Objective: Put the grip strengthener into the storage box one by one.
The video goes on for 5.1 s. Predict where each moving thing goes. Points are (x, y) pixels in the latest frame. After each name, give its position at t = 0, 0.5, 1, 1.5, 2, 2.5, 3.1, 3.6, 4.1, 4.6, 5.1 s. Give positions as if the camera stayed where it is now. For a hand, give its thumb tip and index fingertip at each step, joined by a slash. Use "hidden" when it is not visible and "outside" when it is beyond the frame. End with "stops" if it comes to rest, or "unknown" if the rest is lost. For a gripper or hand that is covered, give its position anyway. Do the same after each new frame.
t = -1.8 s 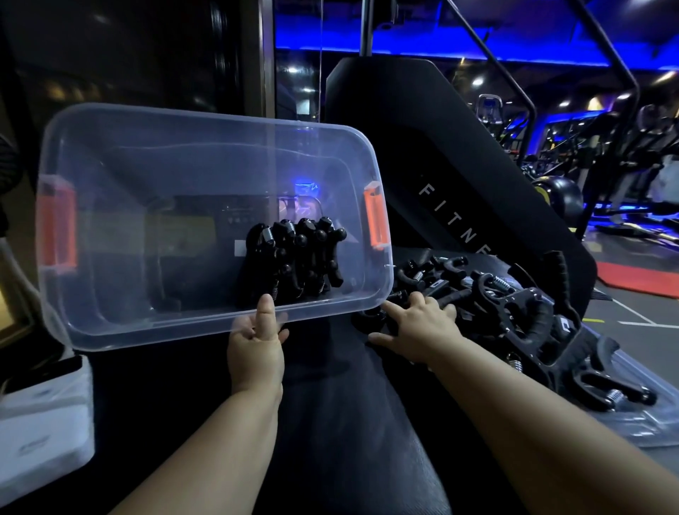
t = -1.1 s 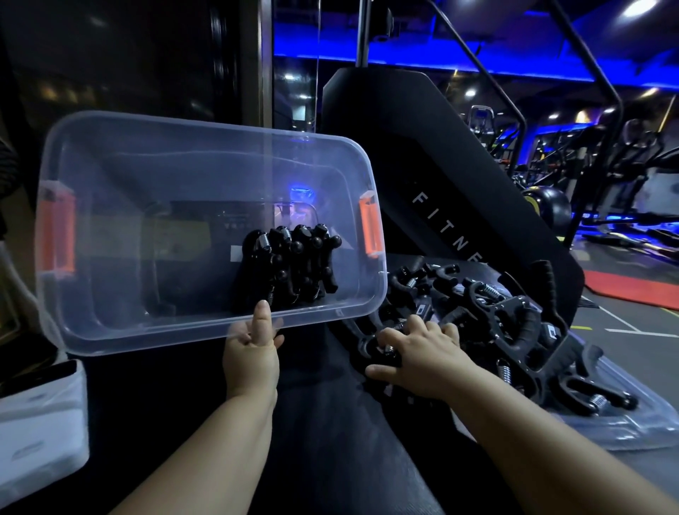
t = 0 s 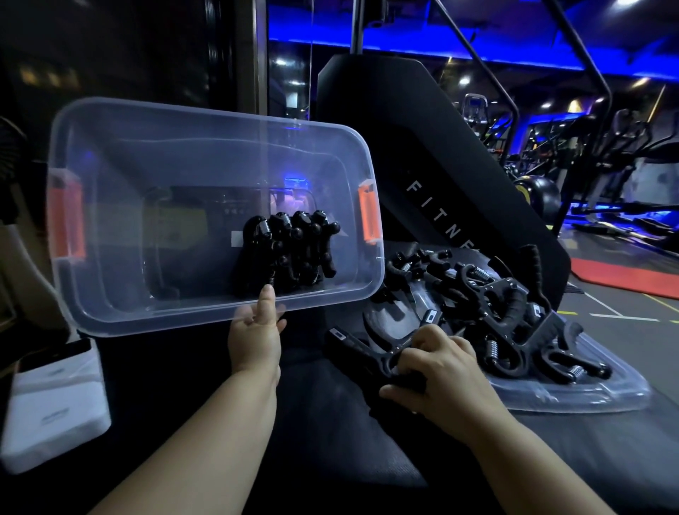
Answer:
clear storage box with orange latches: (217, 216) (222, 216) (224, 217) (222, 216) (234, 220) (249, 233) (254, 231) (257, 237) stops
black grip strengthener: (380, 359) (398, 357) (356, 315) (360, 315) (405, 313) (424, 246) (308, 266) (266, 267) (246, 278) (238, 273) (252, 267)
black grip strengthener: (416, 340) (421, 381) (421, 381) (421, 381) (421, 381) (421, 381) (421, 381) hidden hidden hidden hidden
left hand: (264, 287)/(273, 300) (265, 287)/(273, 301) (245, 287)/(271, 308) (248, 294)/(271, 312) (265, 300)/(286, 319) (282, 318)/(304, 340) (281, 320)/(283, 341) (250, 326)/(257, 343) (222, 329)/(252, 347) (220, 326)/(244, 332) (213, 322)/(243, 329)
right hand: (379, 391)/(404, 376) (397, 363)/(419, 344) (344, 287)/(365, 288) (370, 285)/(379, 327) (456, 270)/(410, 340) (478, 211)/(407, 255) (306, 268)/(322, 262) (265, 304)/(268, 270) (248, 303)/(256, 274) (242, 303)/(223, 286) (257, 301)/(248, 300)

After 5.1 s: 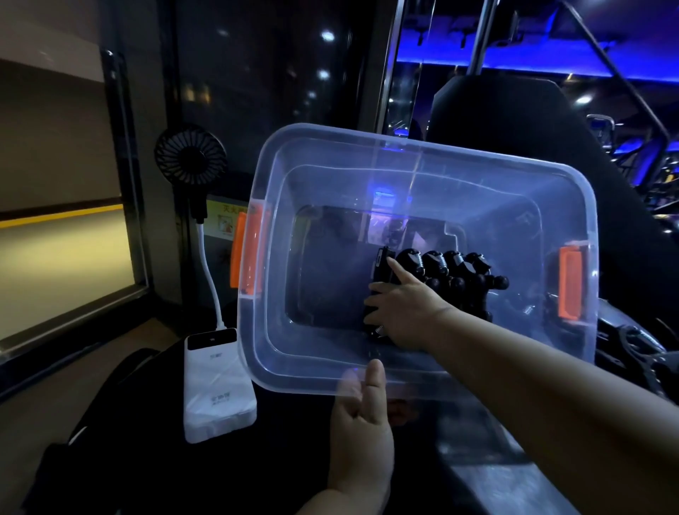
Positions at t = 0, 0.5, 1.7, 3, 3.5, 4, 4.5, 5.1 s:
black grip strengthener: hidden hidden (586, 449) (604, 456) (581, 428) (579, 438) (464, 286) (369, 288)
left hand: (371, 348)/(379, 355) (376, 352)/(388, 361) (375, 360)/(392, 376) (375, 361)/(393, 380) (376, 360)/(393, 376) (360, 360)/(390, 375) (362, 360)/(389, 377) (363, 361)/(385, 365)
right hand: (377, 323)/(365, 319) (368, 321)/(356, 308) (581, 439)/(586, 429) (591, 404)/(581, 390) (564, 398)/(581, 362) (569, 440)/(558, 332) (459, 297)/(474, 214) (368, 288)/(379, 236)

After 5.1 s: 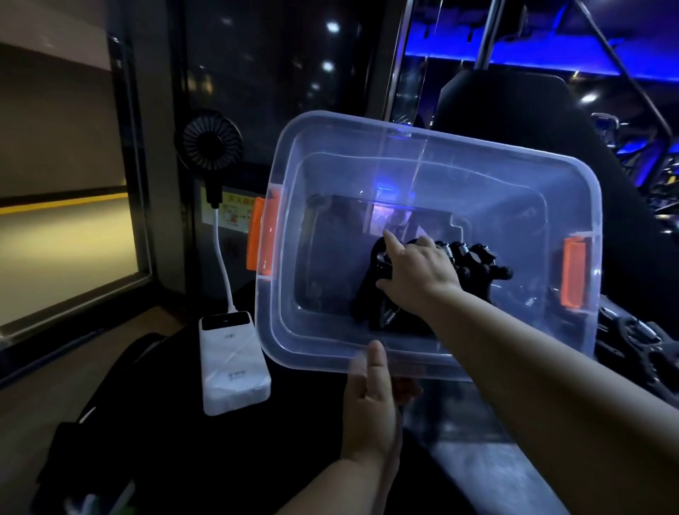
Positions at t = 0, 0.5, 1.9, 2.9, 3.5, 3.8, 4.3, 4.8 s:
black grip strengthener: outside outside outside outside (670, 440) outside outside outside
left hand: (375, 342)/(394, 347) (380, 330)/(381, 333) (384, 337)/(398, 351) (384, 339)/(400, 355) stops
right hand: (377, 275)/(388, 225) (362, 300)/(377, 236) (536, 339)/(538, 322) (650, 399)/(660, 385) (586, 407)/(623, 391) (603, 402)/(619, 401) (651, 412)/outside (607, 398)/(673, 345)

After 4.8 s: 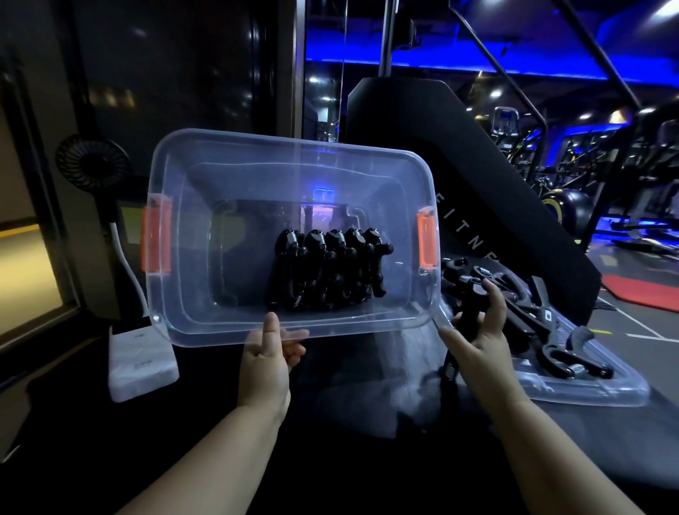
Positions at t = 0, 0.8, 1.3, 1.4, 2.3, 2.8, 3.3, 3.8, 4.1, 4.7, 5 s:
black grip strengthener: (467, 324) (451, 334) (453, 342) (455, 341) (291, 265) (267, 271) (264, 274) (271, 274) stops
right hand: (437, 327)/(474, 280) (450, 294)/(450, 315) (437, 315)/(445, 319) (437, 323)/(446, 318) (282, 252)/(300, 241) (252, 259)/(269, 237) (248, 290)/(244, 263) (254, 298)/(251, 273) (243, 293)/(239, 254) (349, 288)/(355, 286) (444, 297)/(453, 291)

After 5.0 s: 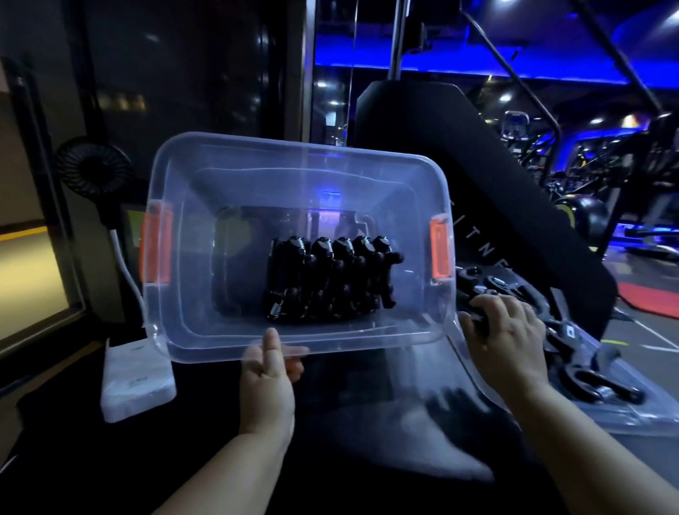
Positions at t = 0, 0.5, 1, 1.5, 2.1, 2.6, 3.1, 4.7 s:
black grip strengthener: (507, 310) (521, 325) (497, 334) (475, 343) (469, 353) (488, 335) (487, 329) (324, 257)
right hand: (464, 314)/(472, 307) (511, 335)/(519, 320) (485, 348)/(492, 325) (460, 355)/(479, 338) (454, 361)/(482, 329) (464, 354)/(545, 297) (493, 324)/(520, 311) (328, 264)/(314, 224)

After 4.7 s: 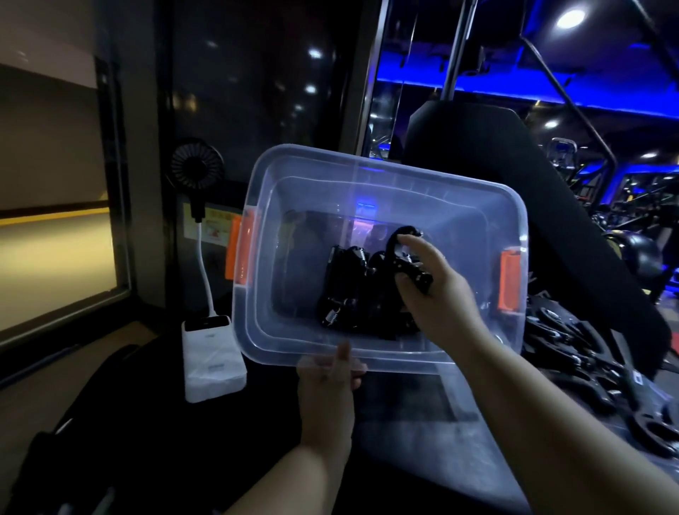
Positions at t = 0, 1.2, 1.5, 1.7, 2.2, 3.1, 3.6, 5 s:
black grip strengthener: (401, 271) (317, 280) (319, 280) (316, 278) (315, 281) (325, 284) stops
black grip strengthener: (656, 433) (656, 433) (656, 433) (656, 433) (656, 433) (656, 433) (672, 428) (572, 400)
right hand: (403, 277)/(395, 238) (305, 296)/(321, 239) (309, 298)/(325, 239) (312, 301)/(322, 247) (314, 299)/(322, 234) (479, 356)/(501, 332) (602, 406)/(632, 410) (548, 404)/(576, 398)

